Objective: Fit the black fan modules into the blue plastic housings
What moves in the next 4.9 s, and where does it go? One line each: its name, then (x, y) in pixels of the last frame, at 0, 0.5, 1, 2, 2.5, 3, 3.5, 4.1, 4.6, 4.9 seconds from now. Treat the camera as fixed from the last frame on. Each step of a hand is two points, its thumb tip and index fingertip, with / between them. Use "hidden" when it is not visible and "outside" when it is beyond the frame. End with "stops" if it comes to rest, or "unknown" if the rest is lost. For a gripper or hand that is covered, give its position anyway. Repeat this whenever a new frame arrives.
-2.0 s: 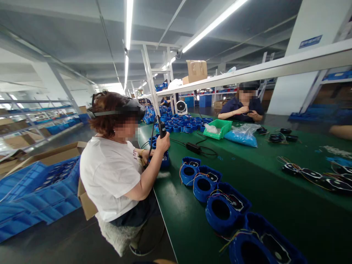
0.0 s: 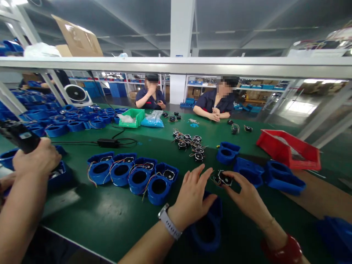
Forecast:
blue housing with fan module: (162, 184) (162, 184) (162, 184) (162, 184) (162, 184) (140, 173) (137, 169) stops
blue housing with fan module: (141, 175) (141, 175) (141, 175) (141, 175) (141, 175) (121, 170) (118, 167) stops
blue housing with fan module: (122, 169) (122, 169) (122, 169) (122, 169) (122, 169) (101, 166) (98, 164) stops
blue plastic housing: (206, 224) (205, 221) (206, 217) (205, 207) (183, 186) (164, 176) stops
blue plastic housing: (249, 172) (249, 172) (249, 172) (249, 174) (232, 193) (224, 203) (206, 207) (207, 217) (208, 220) (211, 220)
black fan module with wires: (223, 179) (210, 201) (213, 201) (209, 196) (185, 177) (169, 169) stops
black fan module with wires: hidden hidden hidden hidden hidden (198, 157) (198, 157) (203, 170) (218, 201) (219, 204)
left hand: (213, 196)/(213, 171) (196, 218)/(200, 226) (200, 229)/(203, 227) (217, 247)/(217, 208) (185, 210)/(190, 184) (173, 196)/(177, 172) (208, 243)/(206, 228) (195, 204)/(197, 185) (199, 219)/(195, 222) (202, 226)/(199, 227)
right hand: (225, 184)/(223, 174) (214, 207)/(207, 196) (216, 207)/(209, 197) (244, 185)/(246, 177) (244, 201)/(235, 197) (248, 226)/(250, 206) (201, 161)/(207, 151) (203, 174)/(203, 168) (218, 206)/(214, 193) (220, 209)/(214, 197)

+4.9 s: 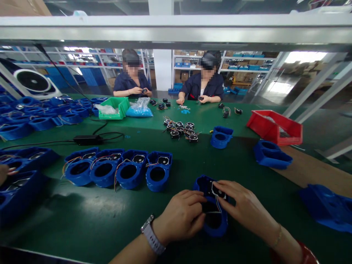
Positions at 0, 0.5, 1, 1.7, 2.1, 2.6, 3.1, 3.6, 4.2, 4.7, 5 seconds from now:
blue plastic housing: (211, 207) (214, 207) (210, 198) (179, 178) (175, 176) (175, 174) (167, 171) (168, 176) stops
blue plastic housing: (221, 137) (221, 137) (221, 137) (221, 137) (221, 137) (213, 152) (203, 184) (211, 194) (233, 218) stops
black fan module with wires: (218, 190) (221, 193) (220, 189) (183, 165) (179, 168) (179, 166) (172, 164) stops
black fan module with wires: hidden hidden hidden hidden hidden (192, 137) (192, 137) (206, 153) (238, 177) (243, 192) (242, 193)
left hand: (204, 216)/(201, 217) (212, 222)/(208, 218) outside/(216, 248) outside/(39, 169) (215, 227)/(208, 213) (187, 191)/(192, 187) (178, 187)/(187, 182) (207, 221)/(211, 213) (226, 181)/(225, 178) (225, 190)/(227, 200) (218, 189)/(210, 202)
right hand: (220, 195)/(212, 184) (222, 196)/(214, 186) (220, 203)/(212, 189) (183, 173)/(178, 166) (190, 157)/(187, 151) (211, 161)/(209, 156) (195, 143)/(191, 134) (209, 157)/(203, 150) (239, 182)/(235, 164) (239, 198)/(236, 180) (239, 200)/(234, 185)

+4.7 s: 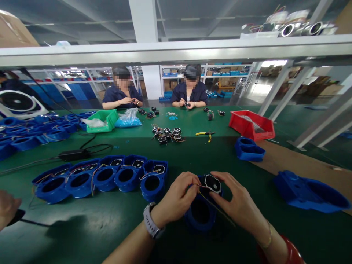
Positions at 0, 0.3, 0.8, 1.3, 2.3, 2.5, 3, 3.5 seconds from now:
blue plastic housing: (202, 208) (202, 208) (201, 204) (207, 201) (180, 186) (175, 183) (165, 178) hidden
blue plastic housing: (249, 150) (249, 150) (249, 150) (249, 150) (251, 149) (237, 153) (227, 195) (227, 195)
black fan module with wires: (212, 183) (212, 185) (211, 192) (217, 187) (184, 175) (179, 173) (170, 167) hidden
left hand: (197, 184)/(200, 192) (193, 184)/(187, 196) (195, 196)/(196, 198) (197, 217)/(202, 213) (192, 207)/(193, 180) (182, 202)/(186, 177) (166, 187)/(171, 171) outside
right hand: (212, 190)/(210, 175) (212, 192)/(208, 179) (211, 196)/(207, 187) (217, 193)/(212, 184) (237, 154)/(241, 149) (230, 163)/(231, 157) (272, 228)/(259, 210) unknown

